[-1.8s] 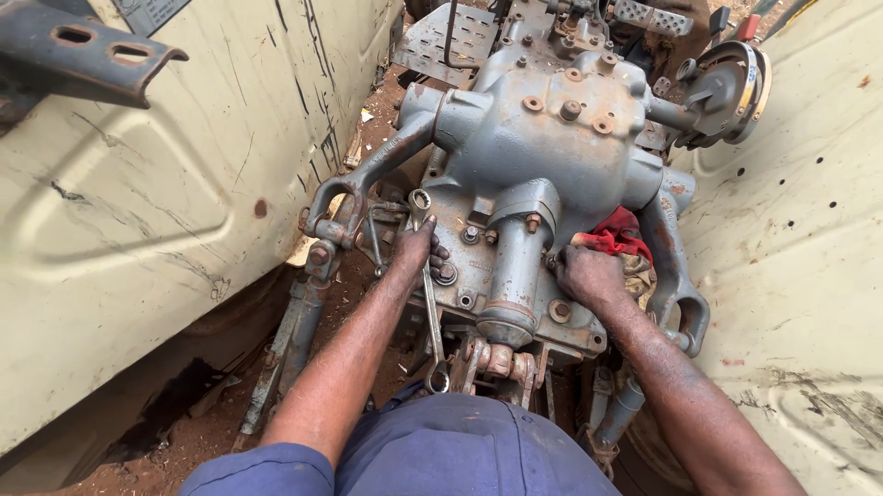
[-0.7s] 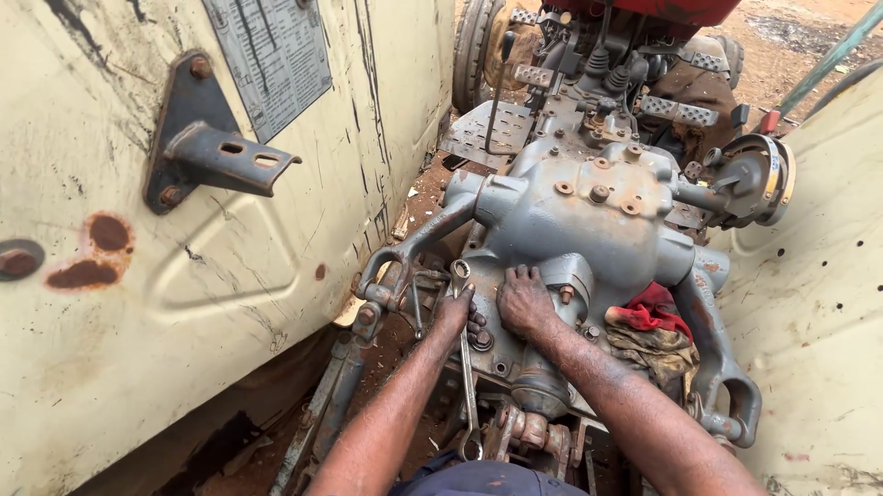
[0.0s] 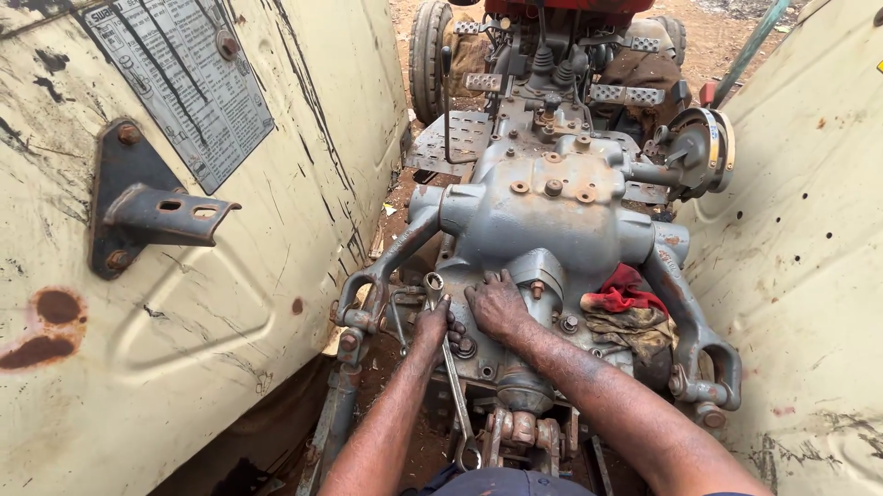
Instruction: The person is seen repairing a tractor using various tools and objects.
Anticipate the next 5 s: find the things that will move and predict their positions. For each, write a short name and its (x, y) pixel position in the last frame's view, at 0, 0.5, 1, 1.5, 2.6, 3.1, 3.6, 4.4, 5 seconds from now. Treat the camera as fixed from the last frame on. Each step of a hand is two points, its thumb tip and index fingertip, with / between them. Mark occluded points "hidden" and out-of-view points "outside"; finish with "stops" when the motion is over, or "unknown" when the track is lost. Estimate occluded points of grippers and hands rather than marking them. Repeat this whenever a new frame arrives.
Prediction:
long steel ring spanner: (451, 372) (450, 370) (450, 370) (458, 373) (456, 370) (452, 356) (454, 353) (452, 357) (452, 368)
right hand: (478, 307)/(474, 294) (476, 304)/(476, 294) (479, 308)/(474, 298) (480, 307)/(478, 299) (483, 305)/(479, 295) (481, 299)/(480, 289) (480, 297)/(479, 289) (482, 303)/(479, 298) (479, 324)/(475, 315)

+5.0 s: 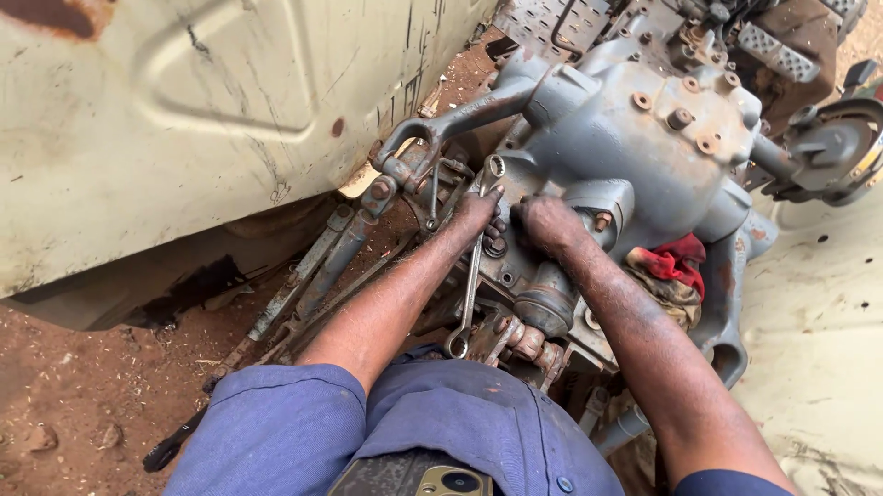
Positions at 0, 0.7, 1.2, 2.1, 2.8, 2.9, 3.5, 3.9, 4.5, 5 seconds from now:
long steel ring spanner: (476, 258) (480, 260) (461, 223) (465, 215) (435, 193) (425, 190) (421, 195) stops
small metal nuts and washers: hidden (558, 208) (576, 205) (607, 206) (532, 207) (528, 212) hidden hidden (540, 197) hidden
left hand: (501, 186)/(495, 208) (508, 184)/(502, 208) (525, 202)/(516, 206) (512, 226)/(549, 206) (459, 133)/(465, 133) (456, 134)/(461, 140) (453, 129)/(458, 143) (454, 127)/(459, 143) (446, 131)/(452, 146) (446, 130)/(452, 146)
right hand: (526, 229)/(524, 219) (570, 196)/(556, 189) (599, 187)/(579, 177) (659, 174)/(612, 179) (538, 208)/(532, 197) (530, 217)/(524, 205) (517, 228)/(510, 218) (511, 231)/(511, 221) (529, 212)/(532, 192) (528, 213)/(524, 206)

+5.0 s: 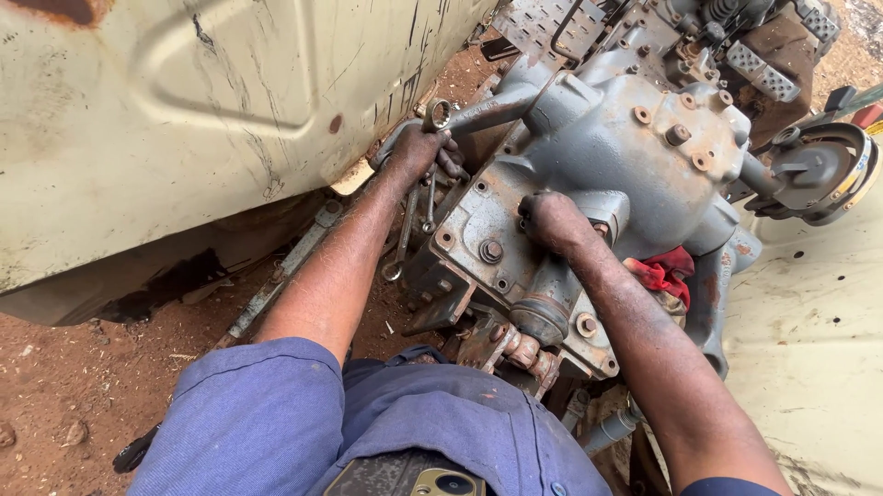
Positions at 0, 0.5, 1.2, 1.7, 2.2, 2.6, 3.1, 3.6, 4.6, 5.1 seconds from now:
left hand: (447, 131)/(452, 147) (446, 132)/(451, 148) (445, 134)/(450, 149) (446, 133)/(450, 148) (445, 132)/(450, 147) (446, 132)/(449, 147) (446, 132)/(449, 148) (456, 130)/(458, 142) stops
right hand: (525, 220)/(521, 212) (529, 230)/(522, 224) (538, 230)/(526, 210) (525, 225)/(530, 214) (518, 216)/(537, 214) (517, 210)/(548, 207) (517, 220)/(537, 216) (534, 211)/(548, 210) (539, 208)/(544, 198) (539, 205)/(539, 197)

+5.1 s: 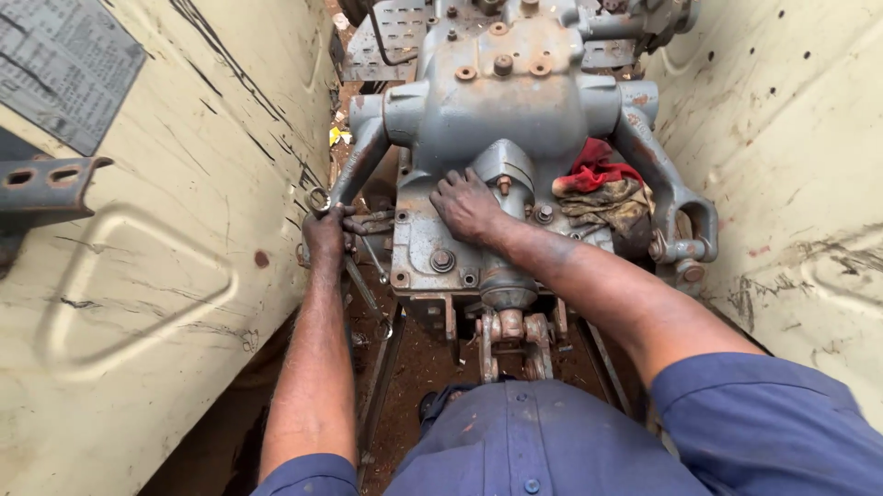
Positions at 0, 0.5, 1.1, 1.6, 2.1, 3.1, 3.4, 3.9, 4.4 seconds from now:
long steel ring spanner: (350, 269) (352, 271) (352, 273) (366, 256) (364, 272) (367, 281) (366, 281) (368, 280) (363, 286)
left hand: (339, 204)/(353, 209) (339, 204)/(352, 211) (339, 206)/(351, 211) (346, 205)/(353, 210) (349, 207)/(360, 213) (354, 209)/(364, 219) (354, 210)/(366, 220) (358, 207)/(370, 218) (361, 217)/(373, 227)
right hand: (449, 208)/(447, 199) (450, 210)/(450, 204) (448, 213)/(446, 206) (445, 218)/(437, 204) (451, 227)/(449, 212) (457, 221)/(460, 216) (461, 226)/(460, 216) (460, 230)/(463, 221) (603, 265)/(607, 251)

